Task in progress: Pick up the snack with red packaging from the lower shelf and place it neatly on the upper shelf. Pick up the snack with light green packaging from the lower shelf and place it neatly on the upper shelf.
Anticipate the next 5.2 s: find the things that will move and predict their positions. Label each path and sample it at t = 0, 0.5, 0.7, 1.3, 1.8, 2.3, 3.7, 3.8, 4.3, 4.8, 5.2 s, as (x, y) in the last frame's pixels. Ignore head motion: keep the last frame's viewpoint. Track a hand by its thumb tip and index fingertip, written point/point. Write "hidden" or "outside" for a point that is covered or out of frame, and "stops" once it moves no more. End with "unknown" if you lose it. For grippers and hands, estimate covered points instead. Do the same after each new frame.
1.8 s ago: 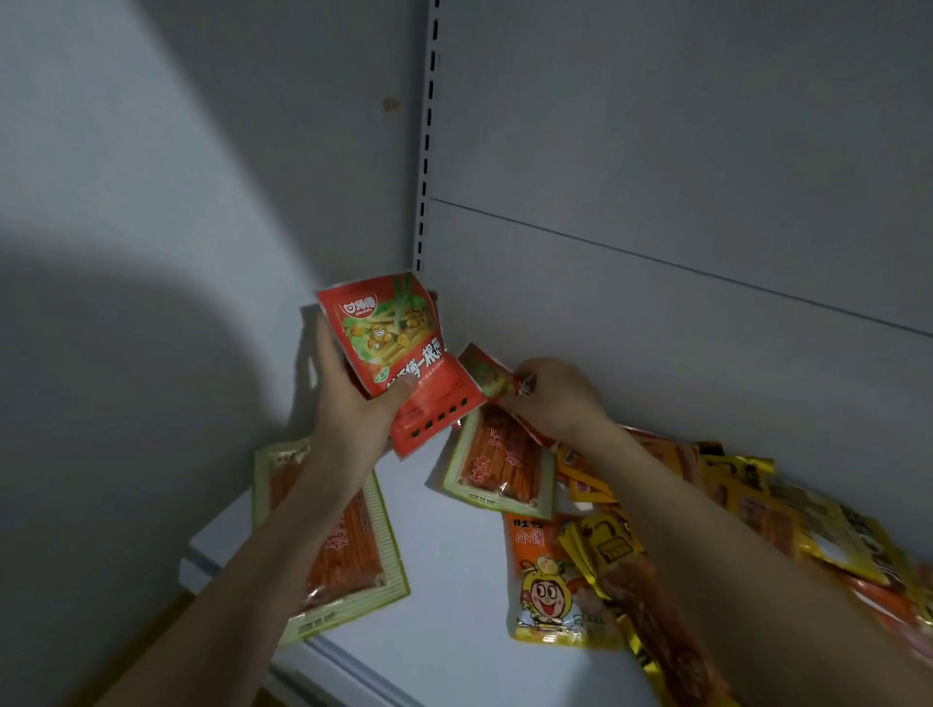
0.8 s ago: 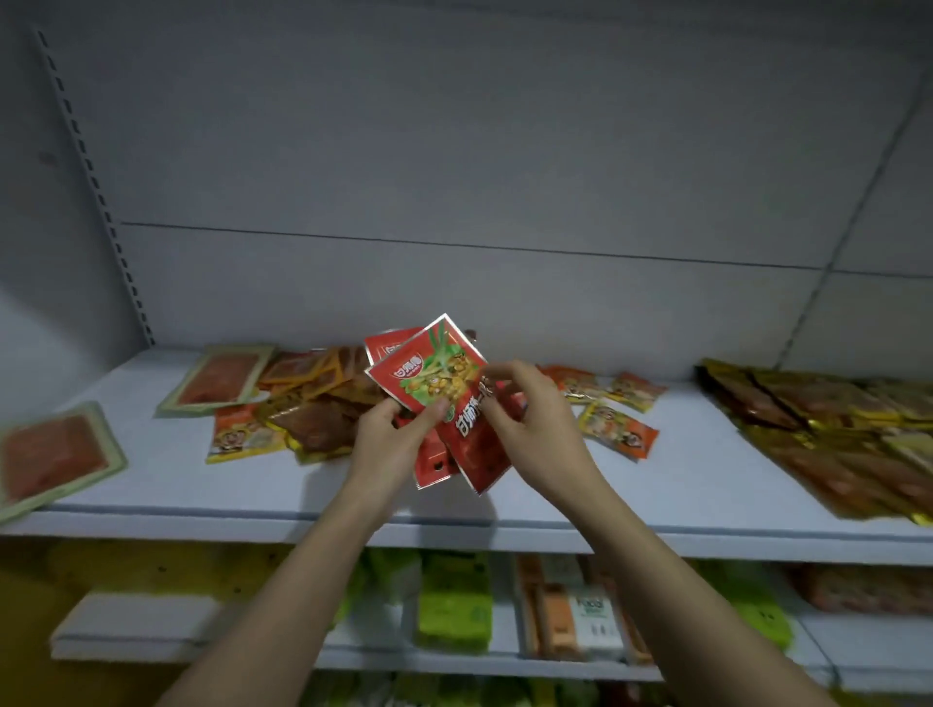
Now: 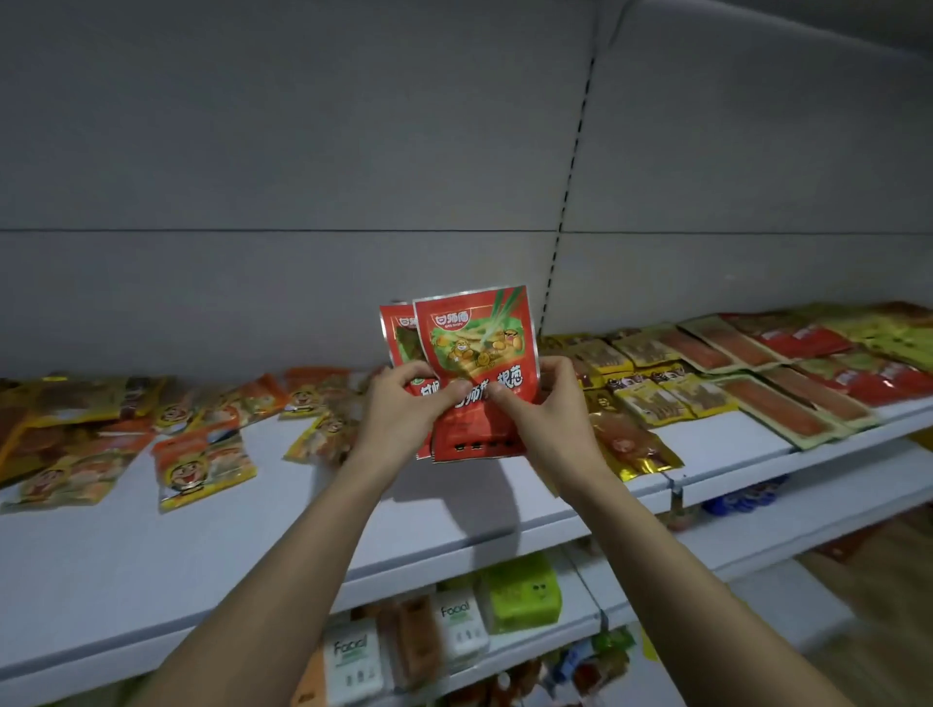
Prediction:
red snack packets: (407, 361) (555, 312) (639, 308) (910, 314) (882, 293) (919, 305) (820, 302) (810, 307) (847, 311) (902, 313) hidden
red snack packet: (480, 372) (601, 327) (674, 321) (928, 340) (897, 350) (907, 366) (881, 373) (881, 373) (881, 373) (881, 373) hidden
left hand: (474, 386)/(459, 380) (588, 325)/(578, 323) (662, 321)/(649, 317) (867, 324)/(877, 310) (846, 299)/(831, 283) (865, 317)/(840, 299) (792, 319)/(771, 309) (784, 324)/(762, 311) (806, 313)/(784, 302) (877, 366)/(844, 376) outside/(904, 500)
right hand: (490, 378)/(522, 361) (623, 334)/(638, 317) (697, 328)/(710, 312) outside (932, 342)/(908, 316) (896, 322)/(884, 315) (831, 323)/(814, 319) (826, 324)/(810, 318) (831, 306)/(815, 303) (877, 355)/(871, 368) (932, 467)/(909, 473)

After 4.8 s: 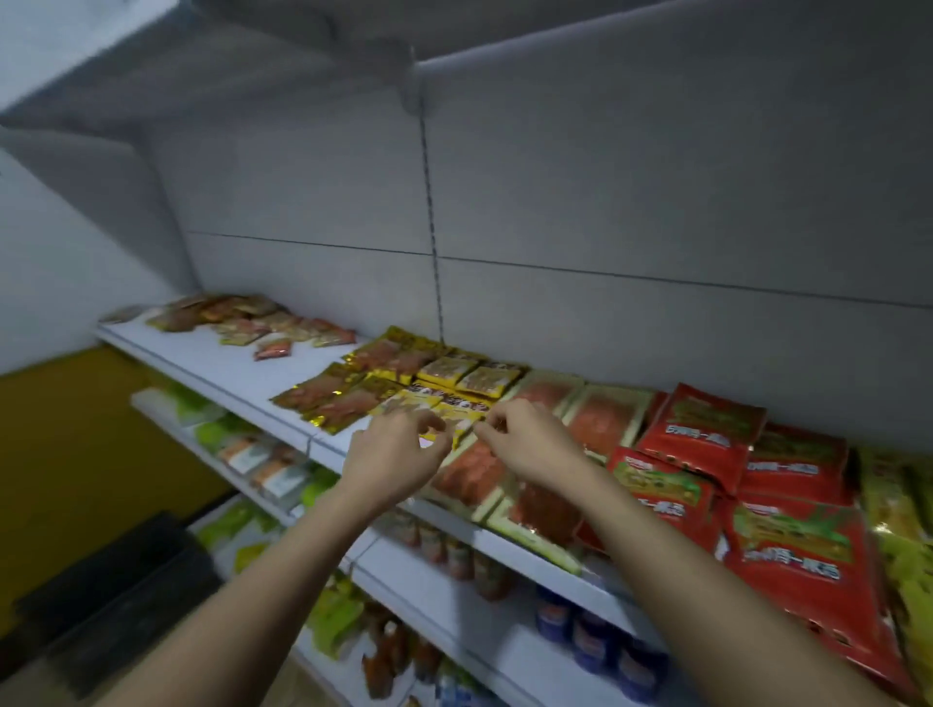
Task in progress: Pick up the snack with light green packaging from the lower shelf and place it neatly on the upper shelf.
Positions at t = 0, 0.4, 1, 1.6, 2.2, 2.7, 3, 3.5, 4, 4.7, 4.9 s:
light green spicy strip packet: (125, 313) (125, 313) (125, 313) (125, 313) (125, 313) (125, 313) (125, 313) (137, 305) (139, 299) (123, 292) (126, 292)
light green spicy strip packet: hidden hidden (183, 302) (183, 302) (183, 302) (183, 302) (183, 302) (181, 303) (177, 292) (165, 288) (155, 293)
left hand: (453, 430)/(445, 432) (207, 438)/(209, 444) (80, 404)/(90, 406) (191, 363)/(201, 363) (159, 337)/(168, 332) (108, 330)/(115, 325) (91, 315)/(92, 310) (129, 311)/(123, 295) (128, 308)/(123, 293) (118, 298)/(122, 293) (122, 292)/(131, 287)
right hand: (471, 422)/(493, 447) (228, 436)/(252, 453) (101, 403)/(119, 413) (255, 346)/(271, 336) (215, 318)/(234, 310) (119, 314)/(118, 320) (138, 297)/(135, 302) (167, 301)/(193, 291) (170, 299)/(176, 291) (159, 291)/(157, 290) (152, 296)/(151, 294)

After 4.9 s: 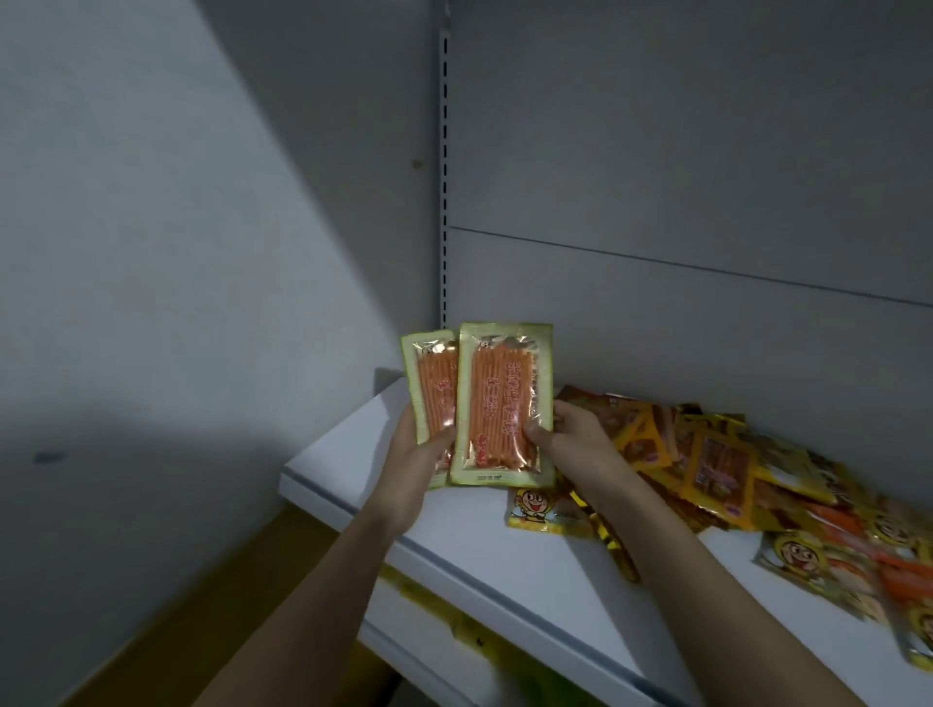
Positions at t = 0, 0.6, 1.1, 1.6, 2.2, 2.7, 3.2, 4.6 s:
light green spicy strip packet: (434, 401) (402, 387) (419, 381) (411, 376) (416, 371) (405, 398) (375, 427) (484, 393)
light green spicy strip packet: (503, 404) (454, 395) (473, 401) (464, 394) (459, 362) (483, 411) (436, 402) (540, 405)
red snack packet: hidden (576, 407) (557, 409) (570, 342) (513, 411) (620, 486) (827, 636) (867, 696)
yellow wafer roll packet: (792, 469) (792, 469) (792, 469) (792, 469) (792, 469) (792, 469) (792, 469) (671, 476)
left hand: (462, 418)/(457, 392) (444, 404)/(434, 380) (458, 414)/(438, 383) (459, 405)/(442, 378) (482, 414)/(466, 384) (472, 435)/(459, 410) (446, 421)/(421, 412) (549, 427)/(524, 407)
right hand: (529, 424)/(516, 415) (557, 439)/(564, 442) (566, 421)/(567, 415) (581, 290)/(587, 316) (481, 340)/(472, 350) (648, 471)/(667, 457) (880, 602)/(904, 571) (695, 525)/(690, 473)

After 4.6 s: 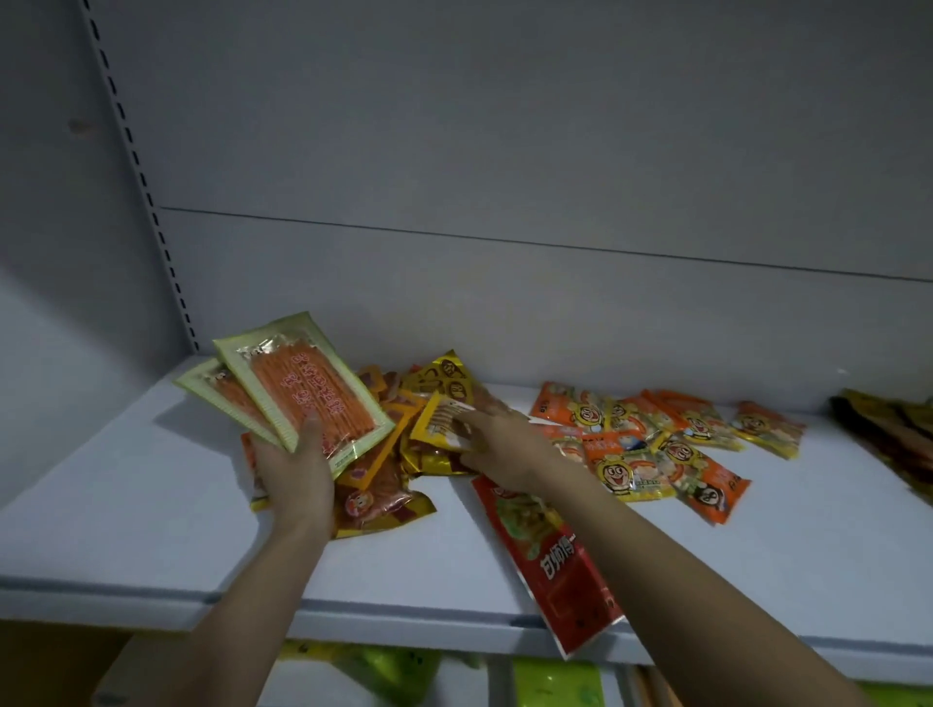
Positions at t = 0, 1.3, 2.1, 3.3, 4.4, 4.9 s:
light green spicy strip packet: (227, 394) (757, 467) (394, 330) (507, 352) outside outside
light green spicy strip packet: (306, 391) (896, 514) (458, 346) (580, 368) outside outside
gold-edged brown snack packet: hidden hidden (494, 413) (623, 398) (600, 411) (600, 411)
left hand: (312, 411)/(284, 397) (825, 512)/(789, 485) (445, 363)/(415, 346) (564, 378)/(548, 369) outside outside
right hand: (462, 459)/(455, 416) (892, 523)/(869, 499) (537, 399)/(527, 387) (627, 405)/(626, 395) outside outside

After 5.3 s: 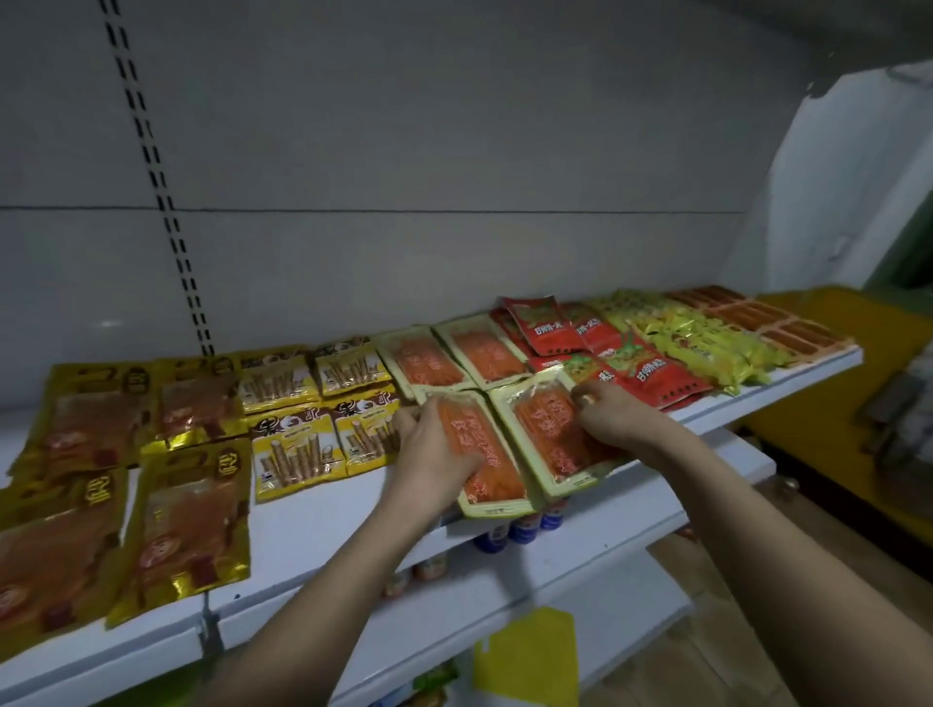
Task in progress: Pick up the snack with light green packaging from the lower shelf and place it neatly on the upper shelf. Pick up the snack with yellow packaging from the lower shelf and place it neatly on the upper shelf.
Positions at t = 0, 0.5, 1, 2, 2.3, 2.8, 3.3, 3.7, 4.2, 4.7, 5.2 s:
light green spicy strip packet: (554, 429) (520, 422) (539, 408) stops
left hand: (482, 456)/(462, 403) (534, 466)/(510, 427) (401, 459)/(377, 450) outside unknown
right hand: (586, 412)/(571, 400) (536, 447)/(517, 412) (416, 420)/(411, 428) outside outside outside outside outside outside outside outside

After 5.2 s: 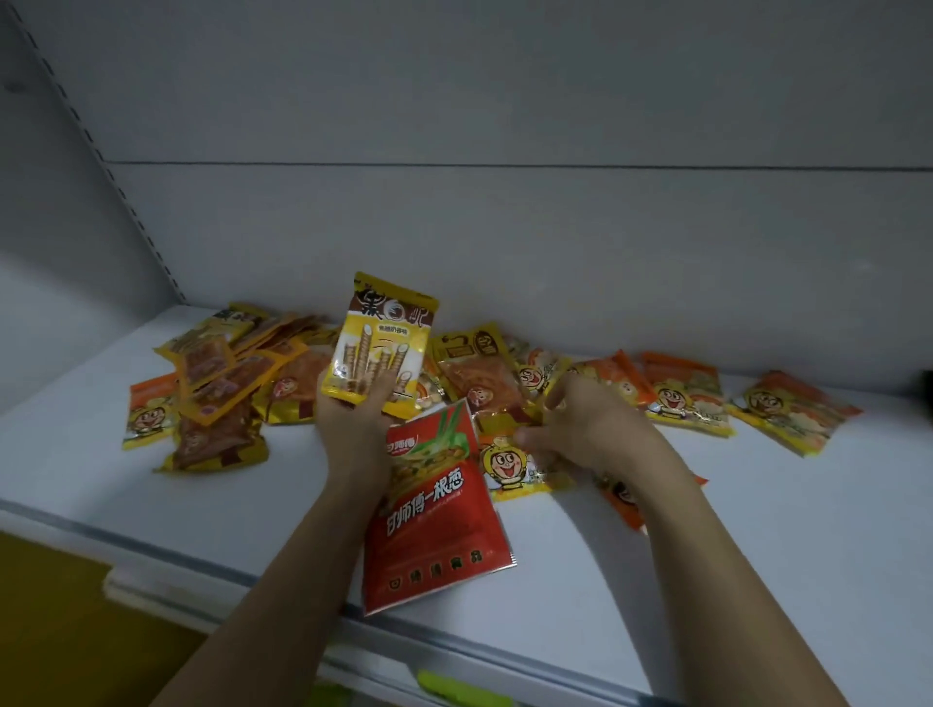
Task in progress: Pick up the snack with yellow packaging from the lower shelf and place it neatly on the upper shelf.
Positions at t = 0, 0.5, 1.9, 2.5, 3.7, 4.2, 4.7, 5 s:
yellow wafer roll packet: (380, 344) (387, 347) (106, 326) (159, 274) (644, 356) outside outside outside
yellow wafer roll packet: (214, 332) (214, 332) (229, 330) (224, 236) (744, 391) outside hidden outside
orange cartoon snack packet: (522, 464) (583, 346) hidden hidden (493, 438) hidden hidden hidden
left hand: (395, 374)/(376, 365) (412, 386)/(383, 367) (104, 339)/(96, 304) (141, 266)/(176, 267) (722, 414)/(729, 374) outside outside outside
right hand: (519, 433)/(547, 422) (607, 326)/(618, 290) (250, 321)/(267, 315) (261, 214)/(252, 200) (756, 409)/(776, 386) outside unknown

